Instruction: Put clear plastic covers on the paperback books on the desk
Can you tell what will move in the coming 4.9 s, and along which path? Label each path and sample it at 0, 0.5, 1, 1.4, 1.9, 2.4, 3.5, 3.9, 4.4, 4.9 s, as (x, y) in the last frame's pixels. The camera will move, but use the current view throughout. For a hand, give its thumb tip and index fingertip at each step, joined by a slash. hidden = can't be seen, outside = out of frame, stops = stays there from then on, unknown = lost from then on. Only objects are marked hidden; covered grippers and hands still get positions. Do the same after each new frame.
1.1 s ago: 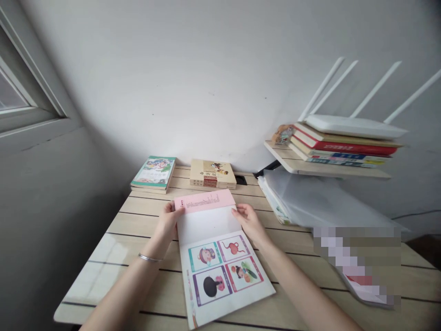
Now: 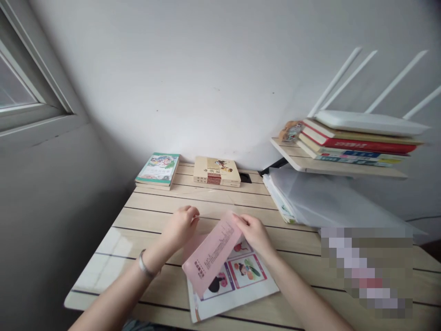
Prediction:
pink paperback book: (227, 265) (221, 269) (220, 267) (220, 268) (221, 263) (220, 260) (219, 264) stops
clear plastic book cover: (224, 248) (219, 252) (218, 252) (218, 252) (218, 249) stops
left hand: (194, 219)/(198, 220) (201, 214)/(201, 216) (201, 210)/(206, 210) (202, 215)/(207, 214) (197, 203)/(199, 204) (186, 210)/(169, 197) (192, 212)/(184, 209) stops
right hand: (232, 216)/(239, 229) (224, 217)/(231, 228) (223, 216)/(230, 227) (224, 216)/(229, 226) (227, 208)/(231, 215) (231, 206)/(235, 215) (217, 228)/(212, 216) (208, 236)/(205, 221) (211, 240)/(209, 226) (216, 224)/(217, 217)

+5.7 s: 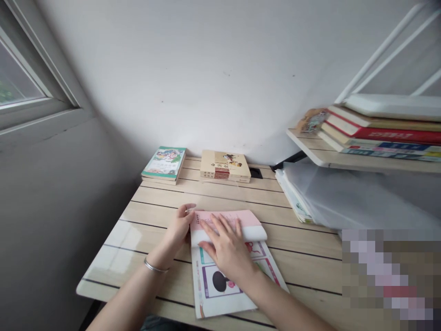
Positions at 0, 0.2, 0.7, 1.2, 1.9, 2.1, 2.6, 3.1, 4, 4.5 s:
pink paperback book: (231, 261) (230, 260) (231, 260) (228, 260) (227, 260) (227, 259) (227, 259) (231, 257) (230, 254) (230, 251)
left hand: (197, 211)/(195, 206) (197, 213)/(195, 205) (201, 217)/(195, 205) (197, 220)/(192, 207) (196, 217)/(191, 207) (195, 218)/(191, 207) (196, 219)/(189, 206) (200, 217)/(192, 206) (206, 218)/(193, 206) (204, 210)/(195, 208)
right hand: (202, 241)/(200, 221) (202, 241)/(200, 220) (201, 241)/(199, 220) (219, 229)/(222, 215) (217, 231)/(215, 216) (216, 235)/(211, 220) (220, 225)/(216, 212) (246, 208)/(248, 200) (242, 210)/(243, 208) (241, 207)/(247, 209)

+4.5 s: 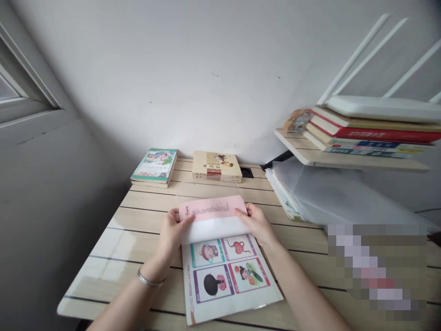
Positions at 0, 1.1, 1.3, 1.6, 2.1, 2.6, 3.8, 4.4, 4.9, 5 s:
left hand: (196, 213)/(187, 212) (200, 226)/(190, 210) (198, 218)/(192, 209) (199, 219)/(192, 211) (203, 225)/(192, 209) (199, 221)/(189, 212) stops
right hand: (233, 209)/(239, 210) (240, 213)/(236, 211) (241, 211)/(237, 212) (241, 208)/(239, 213) (237, 213)/(239, 211) (237, 214)/(238, 209) (235, 218)/(237, 210) (238, 219)/(236, 212) (238, 217)/(237, 215) (238, 215)/(236, 213)

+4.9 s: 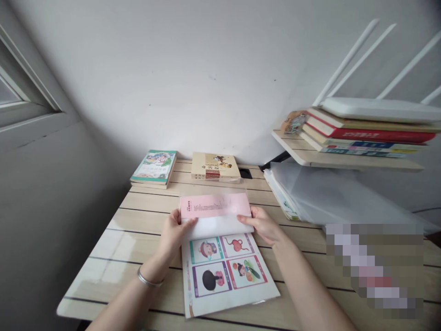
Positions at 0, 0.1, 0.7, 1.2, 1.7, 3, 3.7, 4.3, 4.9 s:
pink paperback book: (223, 251) (223, 250) (223, 249) (223, 247) (223, 246) (221, 242) (216, 237) stops
clear plastic book cover: (222, 242) (222, 241) (222, 241) (221, 239) (221, 239) (220, 236) (216, 232) stops
left hand: (198, 218)/(193, 212) (199, 219)/(193, 211) (198, 218)/(192, 213) (196, 216)/(191, 211) (196, 216)/(190, 210) (196, 216)/(189, 208) (191, 210)/(184, 203) stops
right hand: (236, 217)/(235, 215) (236, 215)/(234, 213) (235, 215)/(236, 217) (239, 209)/(238, 213) (238, 209)/(237, 213) (235, 214)/(235, 212) (234, 218)/(235, 210) (230, 213)/(234, 211) (231, 210)/(238, 211)

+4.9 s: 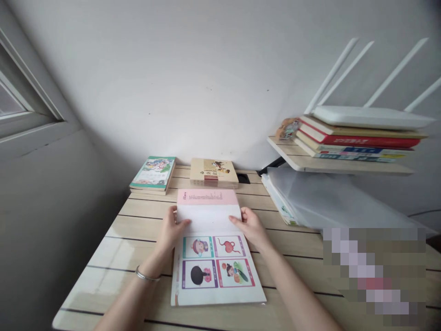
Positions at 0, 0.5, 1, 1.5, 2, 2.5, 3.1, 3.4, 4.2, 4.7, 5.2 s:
pink paperback book: (214, 243) (214, 243) (215, 240) (217, 234) (226, 229) (232, 225) (202, 208) (208, 212) (210, 215) (212, 211) (215, 215)
clear plastic book cover: (214, 237) (214, 237) (215, 234) (218, 228) (227, 223) (234, 219) (205, 214) (209, 216) (210, 219) (212, 215) (215, 220)
left hand: (190, 219)/(181, 209) (190, 218)/(181, 210) (191, 216)/(182, 205) (197, 210)/(190, 198) (195, 223)/(184, 211) (200, 244)/(192, 230) (193, 157)/(186, 147) (227, 176)/(231, 162) (176, 187)/(174, 187) (188, 179)/(185, 180) (189, 197)/(182, 193)
right hand: (230, 216)/(237, 216) (228, 213)/(234, 211) (229, 194)/(231, 177) (227, 187)/(226, 163) (223, 191)/(225, 186) (235, 180)/(240, 178) (241, 229)/(244, 228) (227, 253)/(226, 254) (250, 199)/(251, 201) (227, 181)/(231, 186) (241, 197)/(242, 193)

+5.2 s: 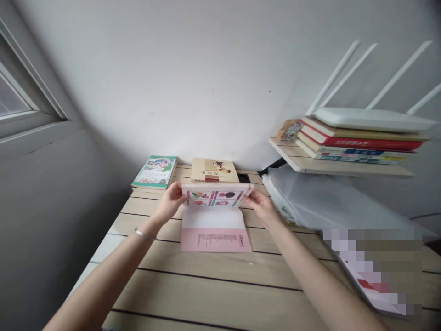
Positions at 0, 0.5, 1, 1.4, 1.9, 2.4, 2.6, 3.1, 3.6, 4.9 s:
pink paperback book: (216, 214) (216, 230) (214, 231) (216, 228) (211, 225) (204, 233) (205, 233) (205, 230) (205, 232) (209, 234)
clear plastic book cover: (216, 219) (216, 233) (214, 234) (218, 230) (213, 225) (206, 233) (207, 232) (207, 230) (207, 232) (211, 234)
left hand: (191, 195)/(184, 192) (181, 236)/(190, 241) (182, 229)/(189, 232) (219, 205)/(216, 205) (204, 210)/(203, 206) (196, 218)/(188, 206) (217, 236)/(219, 219) (226, 250)/(231, 229) (201, 236)/(201, 218) (200, 212)/(194, 210)
right hand: (241, 197)/(243, 193) (254, 243)/(243, 231) (244, 242)/(245, 239) (247, 230)/(248, 230) (241, 206)/(242, 202) (229, 224)/(223, 215) (229, 224)/(223, 217) (230, 225)/(228, 216) (231, 226)/(229, 217) (235, 225)/(231, 224)

